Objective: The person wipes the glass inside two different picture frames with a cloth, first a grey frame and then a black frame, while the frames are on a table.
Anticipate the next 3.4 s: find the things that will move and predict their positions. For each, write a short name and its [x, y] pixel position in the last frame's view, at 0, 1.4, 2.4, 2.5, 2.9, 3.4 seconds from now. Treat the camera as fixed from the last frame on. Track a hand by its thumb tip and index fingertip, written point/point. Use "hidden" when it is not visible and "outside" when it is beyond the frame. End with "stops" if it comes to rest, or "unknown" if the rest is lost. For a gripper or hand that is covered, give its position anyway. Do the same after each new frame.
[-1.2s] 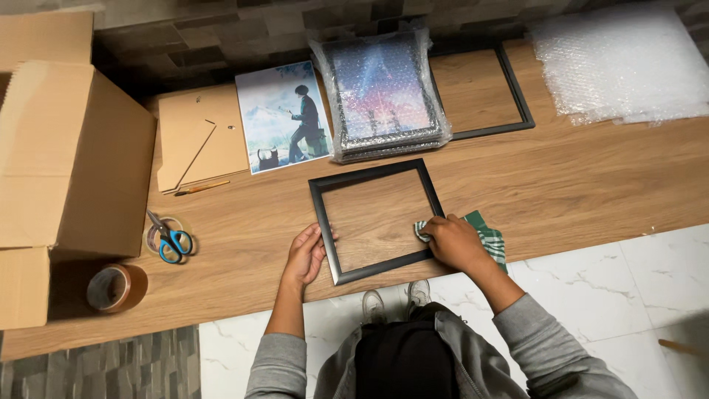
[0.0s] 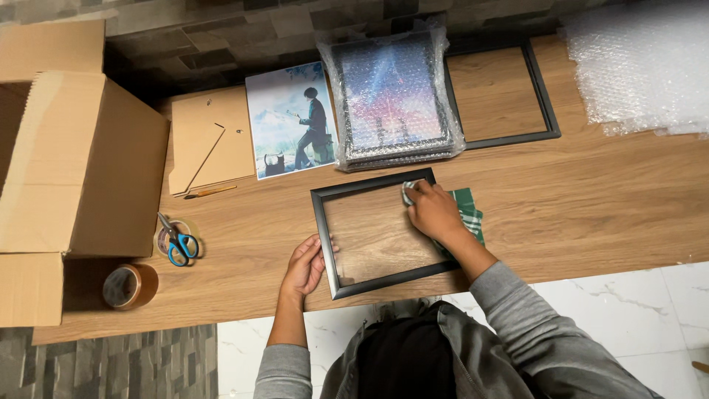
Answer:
green and white checked cloth: [452, 214] [378, 225] [458, 194] [457, 191] [483, 187] [554, 190]
right hand: [413, 207]/[408, 193] [340, 246]/[328, 233] [427, 229]/[426, 227] [424, 217]/[423, 213] [454, 194]/[447, 178] [512, 192]/[517, 174]

